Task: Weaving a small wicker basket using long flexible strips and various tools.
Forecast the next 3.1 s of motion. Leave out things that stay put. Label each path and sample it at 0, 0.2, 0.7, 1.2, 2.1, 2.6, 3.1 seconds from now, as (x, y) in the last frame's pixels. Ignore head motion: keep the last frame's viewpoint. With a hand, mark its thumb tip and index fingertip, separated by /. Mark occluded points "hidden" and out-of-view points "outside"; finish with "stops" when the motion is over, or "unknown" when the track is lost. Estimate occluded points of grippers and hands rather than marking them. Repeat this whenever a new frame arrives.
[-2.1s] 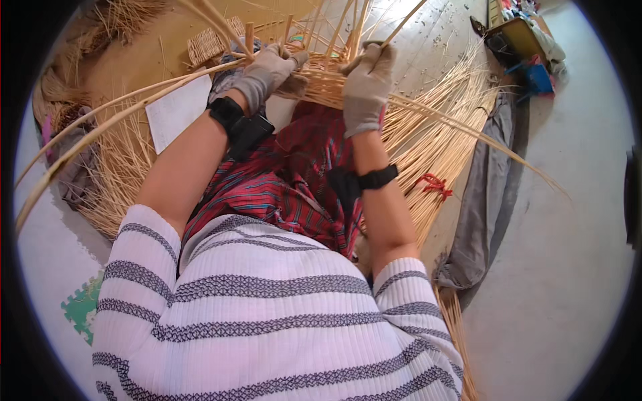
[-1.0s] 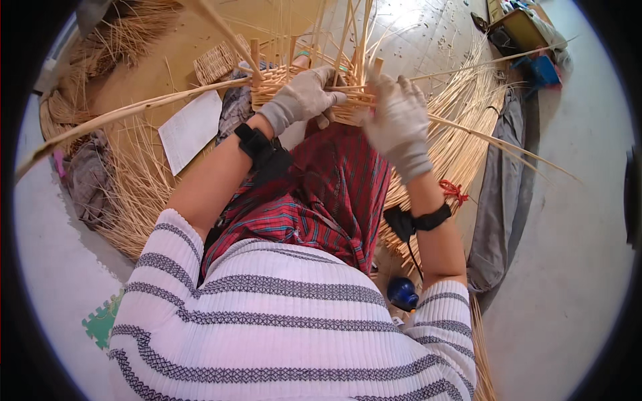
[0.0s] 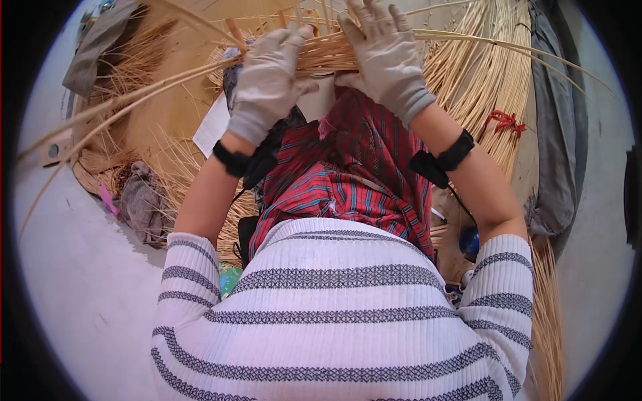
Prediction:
partly woven wicker basket with long strips: (316, 52) (315, 48) (296, 58) (290, 42) (271, 37) (283, 49) (287, 46)
left hand: (309, 69)/(312, 24) (317, 63)/(314, 29) (295, 86)/(274, 58) (274, 55)/(247, 34) (239, 38)/(258, 33) (218, 21)/(243, 21) (205, 23)/(243, 16)
right hand: (352, 67)/(347, 22) (332, 56)/(332, 15) (314, 73)/(311, 45) (189, 46)/(182, 28) (209, 26)/(228, 35) (166, 76)/(215, 88) outside/(347, 9)

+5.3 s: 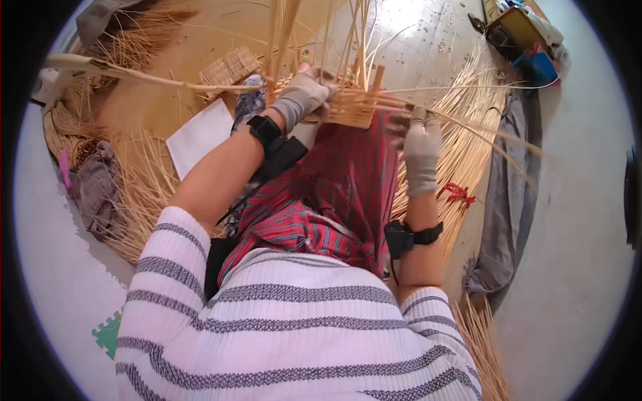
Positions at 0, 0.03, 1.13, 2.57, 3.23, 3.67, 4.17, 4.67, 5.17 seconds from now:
partly woven wicker basket with long strips: (329, 100) (329, 101) (315, 94) (335, 99) (326, 98) (329, 94) (327, 100) (329, 68) (318, 57)
left hand: (333, 91)/(322, 78) (331, 93)/(323, 79) (282, 104)/(282, 85) (328, 73)/(314, 79) (355, 81)/(349, 82) (311, 106)/(328, 71) (328, 112)/(330, 82) (316, 83)/(324, 48) (306, 77)/(313, 39)
right hand: (416, 102)/(406, 104) (400, 107)/(391, 110) (365, 72)/(367, 70) (398, 73)/(383, 70) (371, 30)/(378, 29) (344, 104)/(348, 64) (329, 117)/(340, 83) (317, 112)/(314, 93) (298, 124)/(298, 120)

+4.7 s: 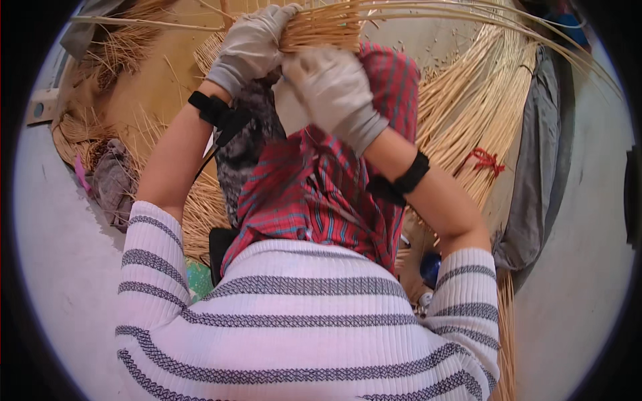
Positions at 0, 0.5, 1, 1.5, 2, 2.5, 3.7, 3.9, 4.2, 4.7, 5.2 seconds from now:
partly woven wicker basket with long strips: (313, 28) (300, 31) (316, 34) (324, 81) (314, 84) stops
small white tape measure: hidden hidden hidden (329, 150) (344, 157) (318, 38) (400, 56) (394, 55) (397, 57) (418, 53) (413, 158)
left hand: (300, 48)/(301, 6) (290, 43)/outside (302, 44)/(308, 4) (308, 121)/(310, 84) (282, 157)/(283, 156) (243, 44)/(253, 31) (241, 53)/(252, 42) (244, 54)/(254, 44) (241, 53)/(252, 40) (244, 48)/(250, 37) (251, 118)/(252, 104)
right hand: (304, 82)/(297, 60) (303, 89)/(304, 84) (306, 98)/(305, 91) (310, 159)/(317, 125) (333, 159)/(345, 144) (313, 39)/(330, 40) (385, 60)/(396, 52) (379, 59)/(390, 50) (394, 56)/(403, 53) (411, 53)/(404, 41) (407, 154)/(406, 146)

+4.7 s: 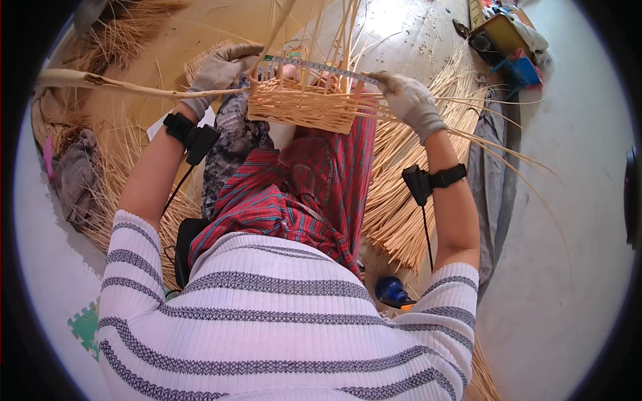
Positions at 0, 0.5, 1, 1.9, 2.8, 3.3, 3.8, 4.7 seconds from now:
partly woven wicker basket with long strips: (303, 100) (303, 100) (303, 100) (303, 100) (291, 102) (297, 88) (296, 94) (301, 101)
small white tape measure: (386, 84) (376, 166) (368, 143) (347, 163) (342, 203) stops
left hand: (255, 60)/(260, 53) (242, 122)/(244, 112) (248, 117)/(247, 112) (236, 114)/(239, 113) (339, 127)/(347, 77) (342, 116)/(355, 77) (330, 96)/(333, 78) (379, 64)/(372, 47)
right hand: (380, 85)/(375, 77) (372, 160)/(371, 155) (361, 142)/(361, 138) (335, 166)/(341, 158) (389, 131)/(389, 129) (426, 111)/(433, 111) (295, 94)/(278, 89) (345, 88)/(356, 86)

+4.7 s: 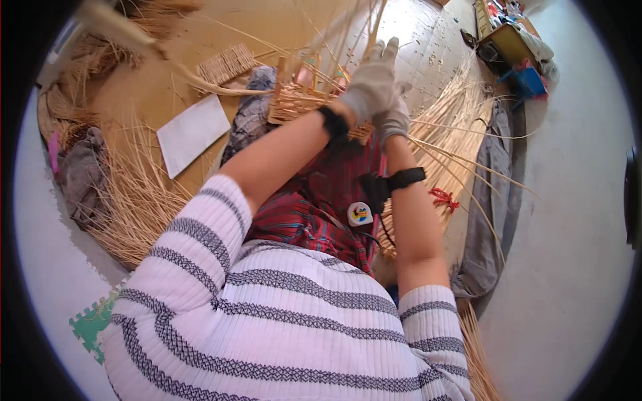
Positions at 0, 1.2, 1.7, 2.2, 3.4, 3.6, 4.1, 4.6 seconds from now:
partly woven wicker basket with long strips: (319, 108) (335, 119) (326, 116) (324, 117) (321, 120) (322, 124) (317, 116) (318, 116)
left hand: (399, 75)/(392, 57) (280, 136)/(302, 106) (308, 133)/(298, 116) (308, 131)/(291, 111) (294, 123)/(288, 115) (295, 126)/(289, 115) (326, 124)/(328, 116) (335, 112)/(330, 121)
right hand: (364, 97)/(374, 95) (275, 208)/(293, 205) (397, 96)/(380, 113) (377, 105)/(352, 121) (371, 67)/(357, 73) (391, 104)/(373, 106) (374, 122)/(376, 117) (342, 65)/(355, 37)

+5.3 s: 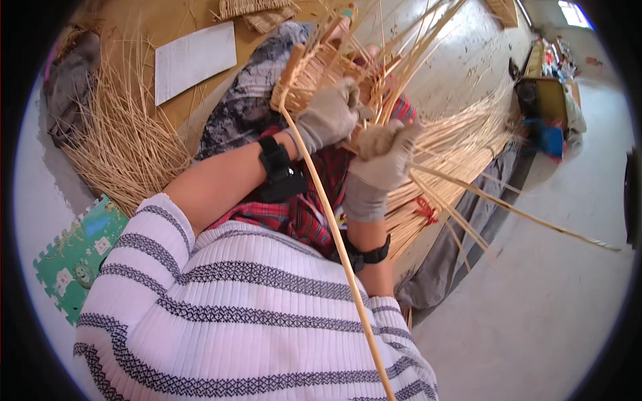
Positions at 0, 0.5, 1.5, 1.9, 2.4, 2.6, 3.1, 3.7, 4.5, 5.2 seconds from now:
partly woven wicker basket with long strips: (329, 90) (346, 95) (347, 81) (327, 89) (324, 91) (325, 95) (336, 98) (340, 99) (342, 101) (333, 98)
left hand: (369, 111)/(352, 102) (293, 101)/(294, 81) (272, 71)/(283, 62) (298, 64)/(296, 62) (296, 64)/(291, 58) (305, 71)/(297, 65) (308, 65)/(312, 70) (327, 82)/(322, 82) (331, 93)/(322, 87) (371, 112)/(364, 112)
right hand: (434, 133)/(397, 145) (367, 167)/(373, 130) outside/(202, 17) outside outside outside (414, 153)/(391, 131) (398, 122)/(395, 114) (407, 129)/(413, 120) (444, 89)/(464, 81)

